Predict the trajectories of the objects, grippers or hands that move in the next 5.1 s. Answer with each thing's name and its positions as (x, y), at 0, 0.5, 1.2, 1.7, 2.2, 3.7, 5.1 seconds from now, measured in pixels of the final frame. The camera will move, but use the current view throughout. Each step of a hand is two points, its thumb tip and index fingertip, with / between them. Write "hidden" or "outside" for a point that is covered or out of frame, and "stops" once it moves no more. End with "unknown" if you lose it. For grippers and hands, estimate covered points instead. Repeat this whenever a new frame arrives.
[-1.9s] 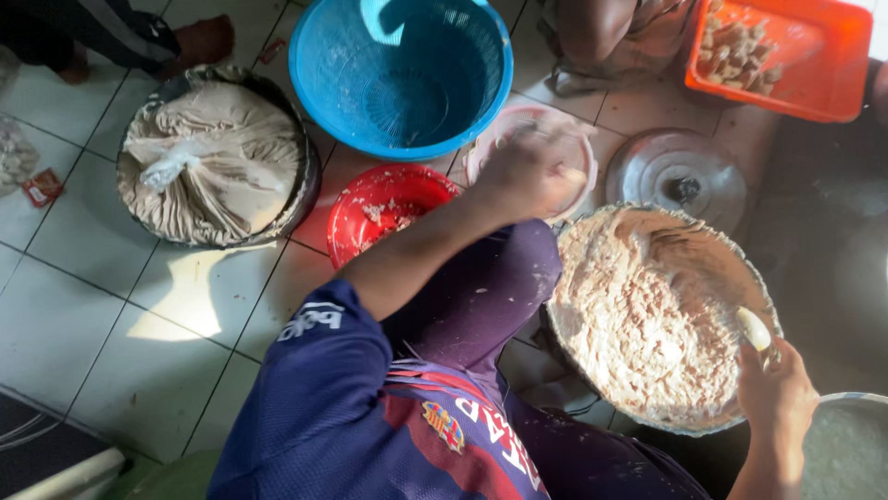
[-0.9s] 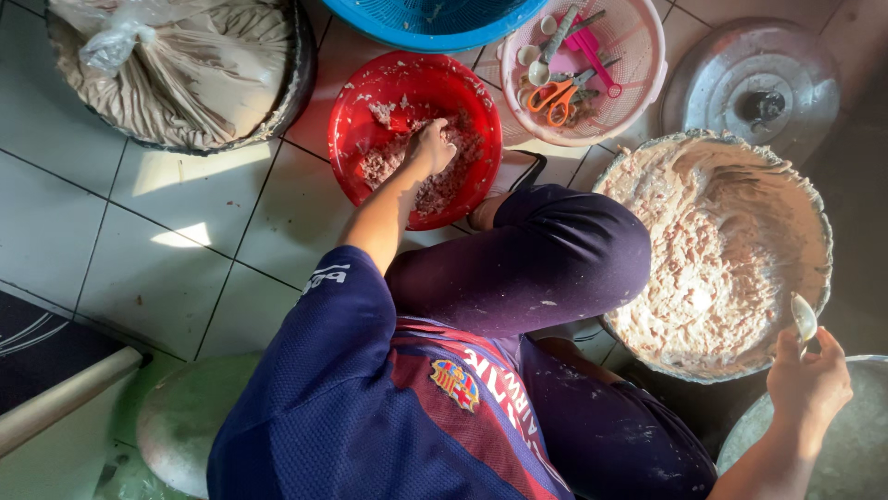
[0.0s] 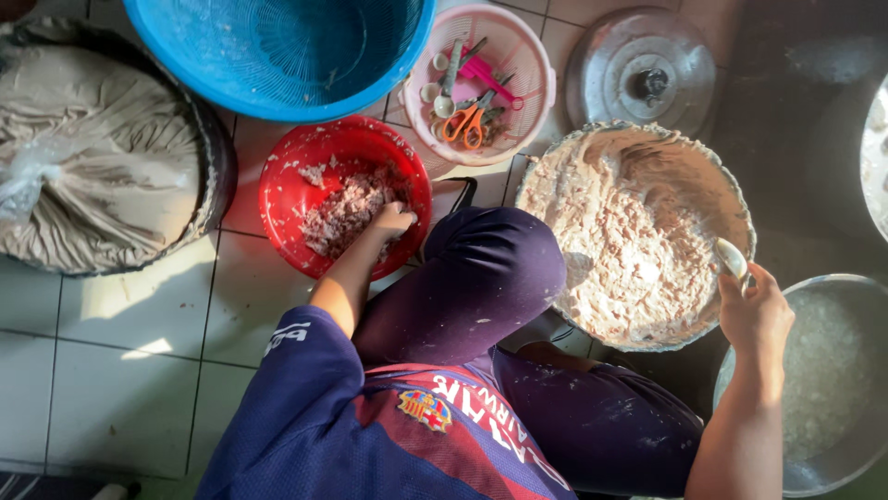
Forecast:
white plastic spoon: (735, 265) (728, 272) (736, 277) (735, 281) (734, 283) (724, 262) (714, 257)
left hand: (417, 212)/(413, 208) (392, 202)/(392, 206) (394, 204)/(396, 195) (392, 190)/(393, 190) (393, 193)/(390, 192) (424, 212)/(418, 199) (708, 230)/(717, 205)
right hand: (723, 276)/(755, 264) (719, 282)/(750, 270) (727, 290)/(755, 276) (726, 292)/(751, 279) (727, 293)/(747, 282) (724, 275)/(734, 263) (713, 276)/(720, 267)

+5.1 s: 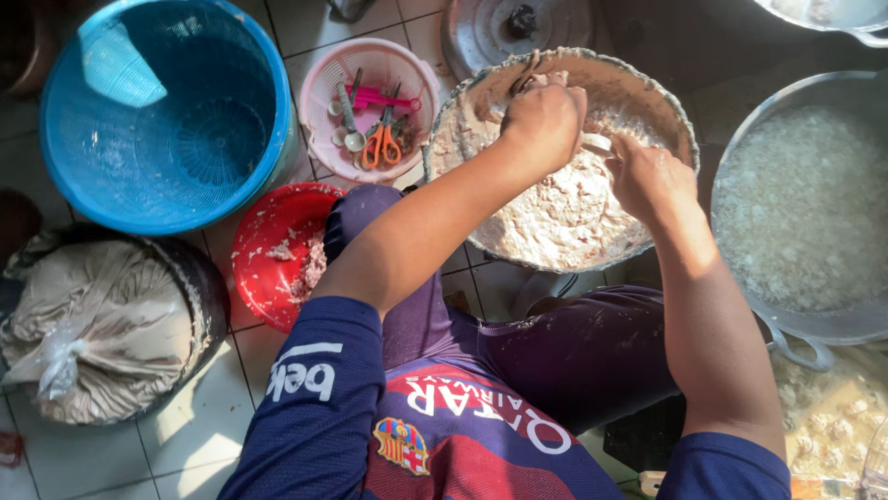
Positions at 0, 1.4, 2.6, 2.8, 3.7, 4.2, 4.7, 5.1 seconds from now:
white plastic spoon: (602, 144) (620, 159) (615, 159) (620, 160) (639, 162) (647, 161) (676, 118) (700, 114)
handful of pink minced meat: hidden hidden hidden hidden hidden hidden (298, 154) (602, 108)
left hand: (572, 125)/(565, 98) (369, 147)/(360, 142) (305, 256)/(290, 245) (319, 260)/(307, 256) (347, 242)/(339, 232) (340, 255)/(345, 245) (299, 120)/(296, 145) (611, 64)/(626, 88)
right hand: (610, 162)/(617, 149) (625, 174)/(640, 155) (619, 173)/(636, 153) (624, 175)/(641, 155) (642, 177)/(650, 167) (649, 175)/(657, 162) (651, 140)/(640, 147) (679, 117)/(641, 111)

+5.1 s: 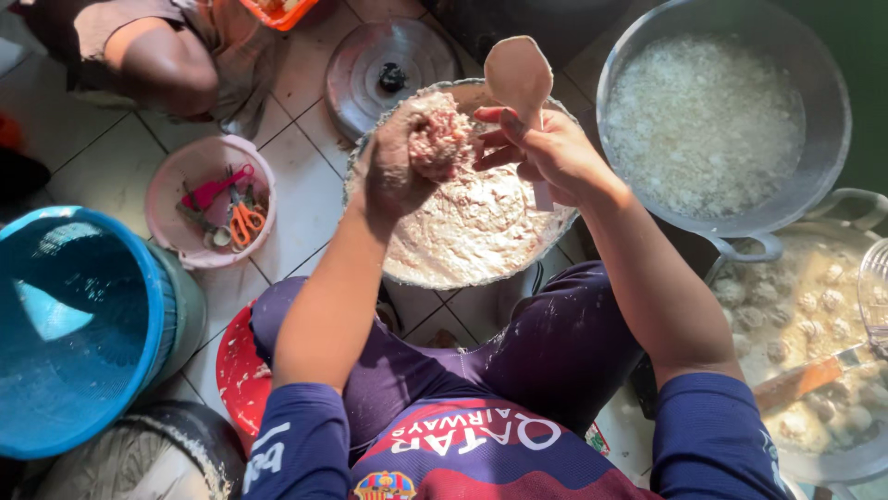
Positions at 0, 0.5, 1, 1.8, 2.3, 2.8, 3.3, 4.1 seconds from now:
white plastic spoon: (526, 100) (521, 114) (512, 114) (583, 109) (594, 108) (581, 111) (578, 109) (563, 110)
handful of pink minced meat: (437, 137) (484, 146) (476, 147) (491, 158) (492, 153) (484, 139) (478, 138) (461, 141)
left hand: (423, 99)/(446, 112) (470, 128)/(483, 123) (481, 151)/(475, 142) (490, 130)/(493, 132) (493, 141)/(495, 137) (502, 144)/(499, 127) (498, 145)/(492, 132) (482, 147)/(473, 133)
right hand: (505, 114)/(481, 118) (484, 167)/(487, 144) (484, 165)/(490, 140) (538, 144)/(538, 144) (567, 132)/(554, 134) (542, 156)/(541, 137) stops

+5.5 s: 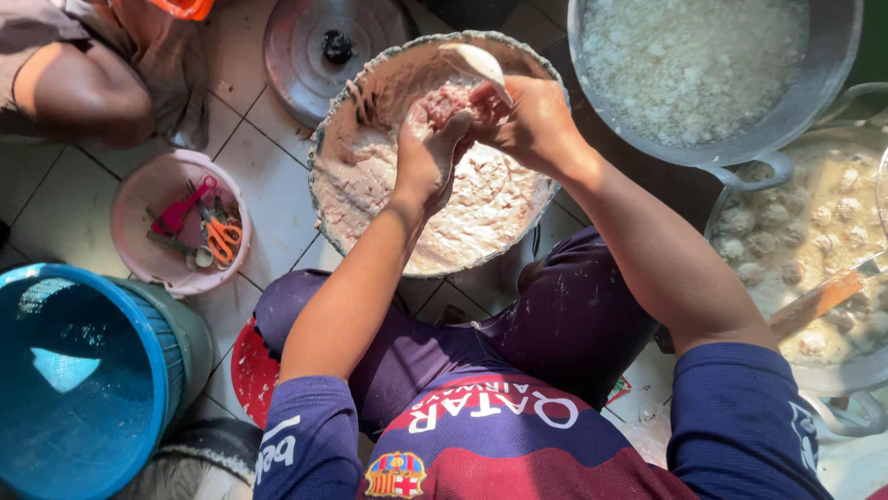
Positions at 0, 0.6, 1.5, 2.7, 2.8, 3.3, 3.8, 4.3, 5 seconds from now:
white plastic spoon: (490, 72) (506, 86) (467, 82) (451, 131) (446, 148) (447, 106) (442, 111) (461, 87) (464, 81)
handful of pink minced meat: (448, 107) (444, 118) (442, 120) (447, 154) (453, 167) (443, 143) (442, 143) (430, 158) (445, 133)
left hand: (467, 114)/(455, 96) (427, 106)/(436, 103) (457, 119)/(458, 110) (452, 153)/(442, 140) (457, 155)/(445, 140) (435, 140)/(442, 131) (445, 150)/(448, 129) (420, 158)/(423, 141) (443, 175)/(429, 149)
right hand: (467, 131)/(477, 102) (506, 141)/(512, 115) (453, 139)/(465, 114) (459, 173)/(451, 138) (454, 174)/(444, 145) (452, 153)/(456, 137) (450, 163)/(449, 145) (457, 147)/(464, 133) (463, 122)/(465, 108)

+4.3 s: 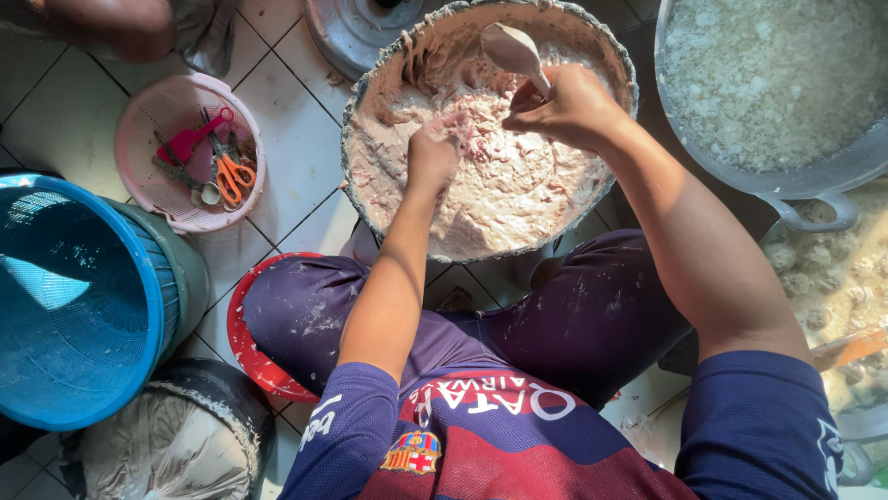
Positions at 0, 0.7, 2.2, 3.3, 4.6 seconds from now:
white plastic spoon: (524, 62) (527, 57) (531, 53) (513, 70) (502, 63)
handful of pink minced meat: (465, 133) (484, 110) stops
handful of pink minced meat: hidden hidden hidden (308, 316) (302, 333)
left hand: (461, 131)/(467, 114) (480, 153)/(471, 124) (469, 166)/(470, 149) (333, 323)/(323, 327) (317, 345)/(303, 350)
right hand: (508, 126)/(517, 113) (518, 101)/(522, 86) (530, 98)/(534, 80) (511, 114)/(521, 94) (498, 105)/(511, 85)

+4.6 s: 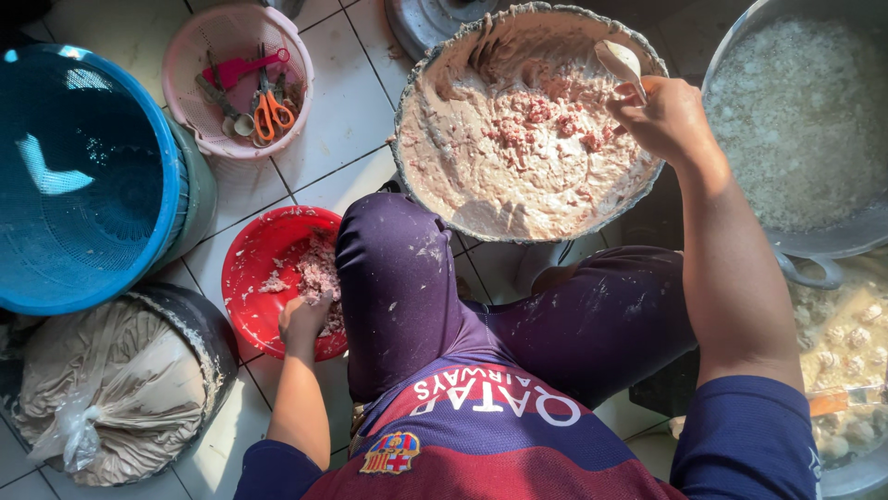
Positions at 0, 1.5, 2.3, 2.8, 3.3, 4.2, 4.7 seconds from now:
white plastic spoon: (627, 71) (553, 77) (538, 118) (596, 97) (613, 122) (578, 158) (613, 152)
handful of pink minced meat: (316, 282) (519, 126) (513, 144) (542, 127) (528, 158) (541, 179) (547, 178)
left hand: (330, 297)/(311, 300) (532, 124)/(531, 121) (508, 113)/(505, 116) (568, 134)/(574, 111) (543, 157)/(555, 144) (531, 167)/(537, 143) (550, 154)/(556, 153)
right hand: (611, 107)/(623, 94) (542, 133)/(545, 118) (546, 148)/(546, 142) (572, 123)/(568, 133) (595, 160)/(595, 156) (584, 192)/(576, 186) (613, 184)/(614, 176)

